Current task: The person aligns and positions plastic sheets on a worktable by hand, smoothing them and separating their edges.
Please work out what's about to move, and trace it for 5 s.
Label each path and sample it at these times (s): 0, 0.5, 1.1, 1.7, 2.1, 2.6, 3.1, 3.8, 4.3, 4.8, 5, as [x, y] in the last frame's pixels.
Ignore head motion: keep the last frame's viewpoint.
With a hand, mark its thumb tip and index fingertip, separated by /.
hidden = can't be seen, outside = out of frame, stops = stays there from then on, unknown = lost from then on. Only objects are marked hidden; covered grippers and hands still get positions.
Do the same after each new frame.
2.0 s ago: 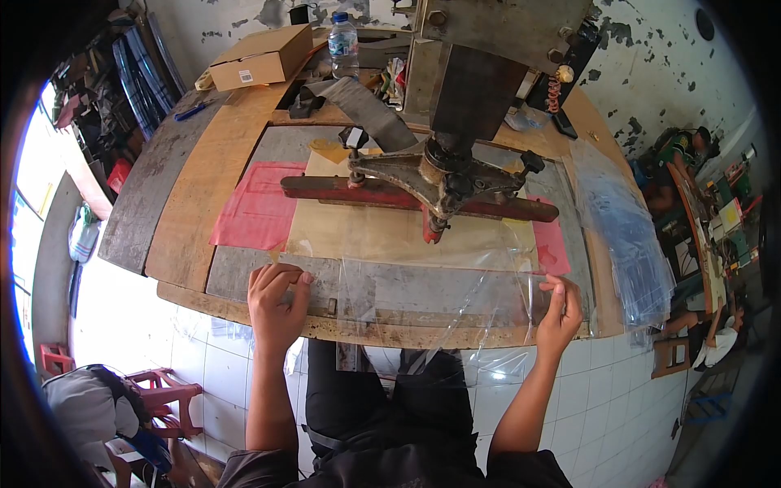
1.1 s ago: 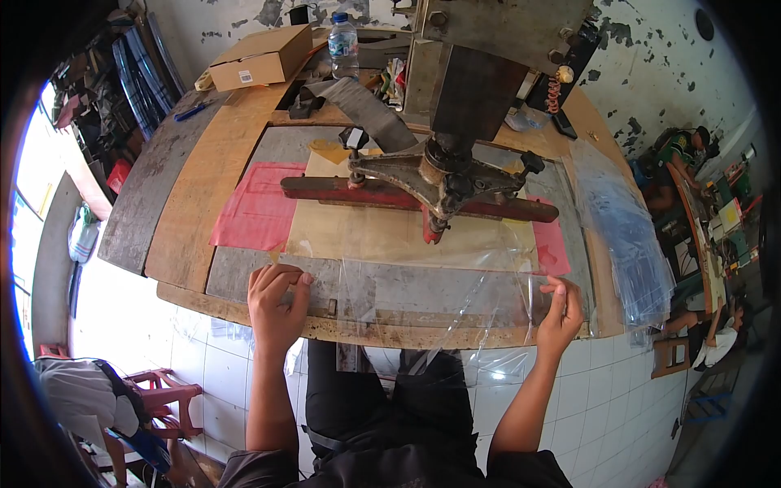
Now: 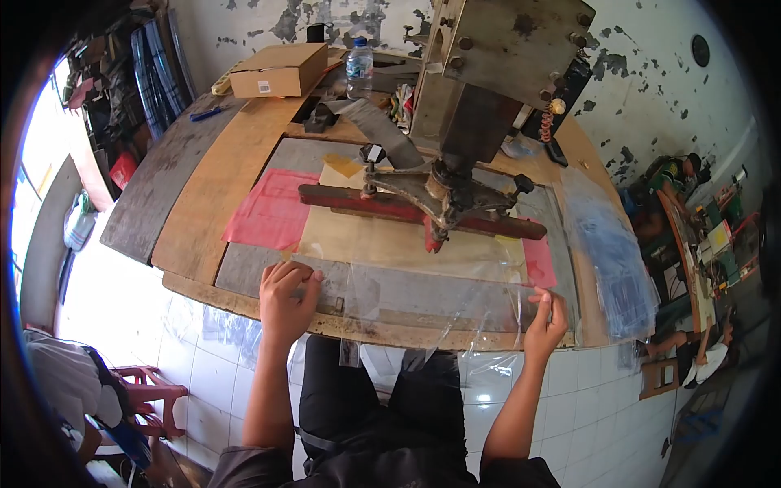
clear plastic bag: [434, 309] [435, 311] [435, 310] [435, 310] [434, 304] [434, 306] [439, 326] [411, 321] [403, 320] [410, 322] [416, 321]
left hand: [315, 274]/[312, 280] [315, 275]/[313, 279] [316, 273]/[313, 279] [316, 273]/[311, 280] [316, 276]/[310, 281] [318, 275]/[312, 280] [367, 284]/[357, 259] [334, 263]/[312, 232] [337, 268]/[313, 241] [337, 269]/[316, 240] [334, 268]/[320, 243]
right hand: [546, 295]/[538, 292] [547, 295]/[538, 293] [547, 294]/[538, 294] [542, 291]/[535, 290] [518, 258]/[518, 257] [522, 256]/[521, 256] [539, 291]/[537, 287] [509, 288]/[513, 279] stops

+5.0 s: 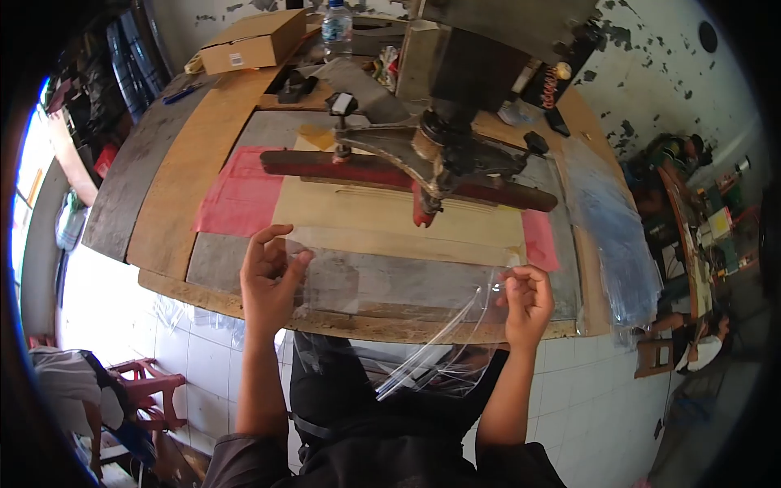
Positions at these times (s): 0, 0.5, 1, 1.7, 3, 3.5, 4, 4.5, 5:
clear plastic bag: [400, 315] [405, 316] [403, 320] [394, 348] [392, 359] [389, 358] [382, 394] [393, 387] [370, 388]
left hand: [305, 256]/[288, 228] [305, 255]/[303, 232] [299, 258]/[289, 226] [279, 340]/[274, 325] [270, 348]/[272, 337] [267, 336]/[265, 325] [359, 453]/[345, 362] [382, 385]/[382, 357] [275, 325]/[274, 313]
right hand: [509, 279]/[515, 269] [509, 282]/[514, 271] [507, 282]/[517, 257] [481, 345]/[514, 280] [497, 369]/[502, 350] [498, 362]/[526, 320] [415, 397]/[409, 362] [412, 389]/[415, 350] [468, 450]/[466, 438]

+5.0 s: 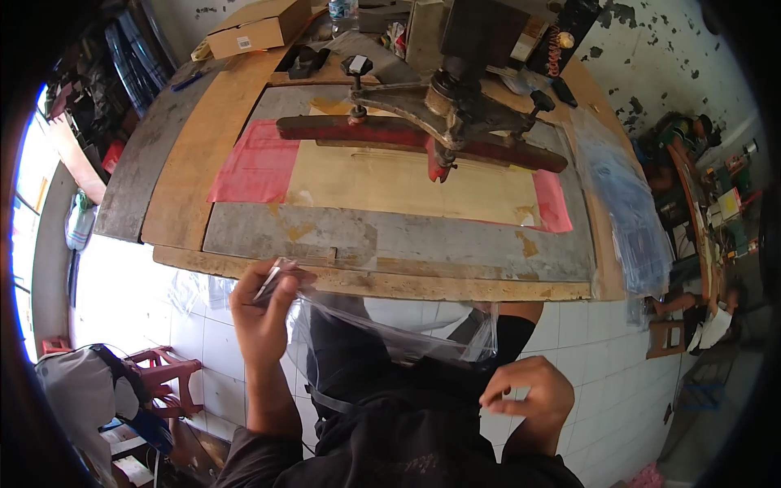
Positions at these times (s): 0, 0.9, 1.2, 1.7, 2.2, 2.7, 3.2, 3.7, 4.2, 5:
clear plastic bag: [390, 342] [400, 338] [425, 360] [422, 364] [424, 358] [443, 357] [434, 352] [435, 348] [437, 351] [420, 337]
left hand: [295, 278]/[293, 267] [306, 307]/[301, 290] [382, 351]/[376, 311] [362, 346]/[383, 303] [393, 348]/[398, 313] [361, 354]/[385, 300] [408, 366]/[411, 321] [414, 361]/[414, 316] [414, 365]/[422, 330] [352, 265]/[357, 262]
right hand: [490, 410]/[487, 397] [494, 357]/[480, 341] [436, 381]/[404, 359] [458, 381]/[436, 339] [485, 368]/[453, 320] [488, 363]/[418, 333] [490, 340]/[440, 337] [483, 333]/[448, 322] [481, 345]/[465, 336] [569, 418]/[542, 405]

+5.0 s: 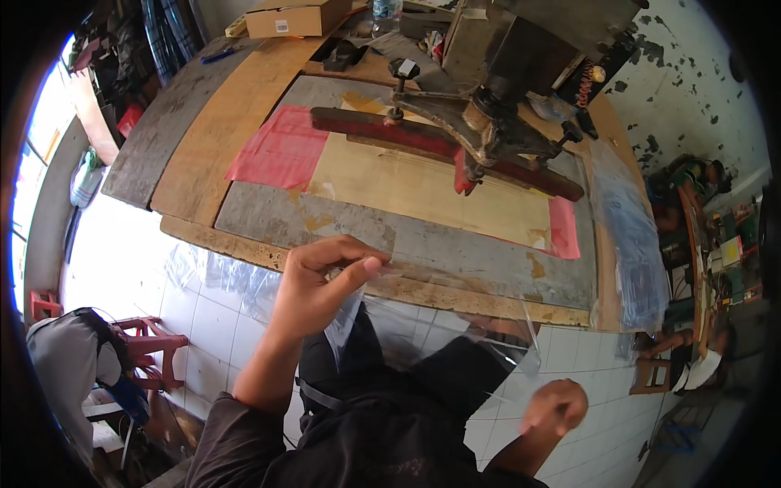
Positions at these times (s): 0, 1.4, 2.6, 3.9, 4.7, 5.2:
clear plastic bag: [433, 342] [433, 337] [431, 307] stops
left hand: [376, 263]/[380, 261] [417, 308]/[415, 290] [365, 220]/[358, 203] [366, 221]/[362, 190] stops
right hand: [558, 436]/[534, 421] [486, 319]/[498, 273] [529, 251]/[529, 244] [529, 253]/[533, 242] stops

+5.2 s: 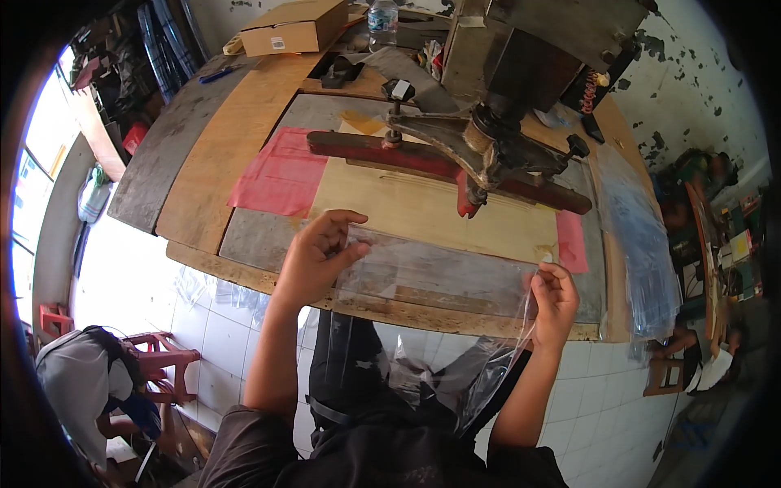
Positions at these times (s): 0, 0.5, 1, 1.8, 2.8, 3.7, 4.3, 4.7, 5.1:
clear plastic bag: [433, 332] [425, 331] [572, 308] [450, 442] [461, 384] [460, 380] [465, 378] [467, 374] [484, 388]
left hand: [365, 248]/[359, 221] [362, 244]/[354, 215] [435, 447]/[438, 399] [348, 432]/[357, 432] [441, 392]/[454, 388] [459, 353]/[465, 341] [462, 354]/[462, 345] [458, 358]/[453, 342] [388, 345]/[379, 306]
right hand: [535, 277]/[542, 264] [536, 288]/[539, 271] [663, 405]/[675, 386] [583, 443]/[603, 402] [454, 420]/[463, 368] [473, 366]/[485, 341] [483, 357]/[489, 341] [495, 352]/[500, 343] [594, 377]/[597, 369]

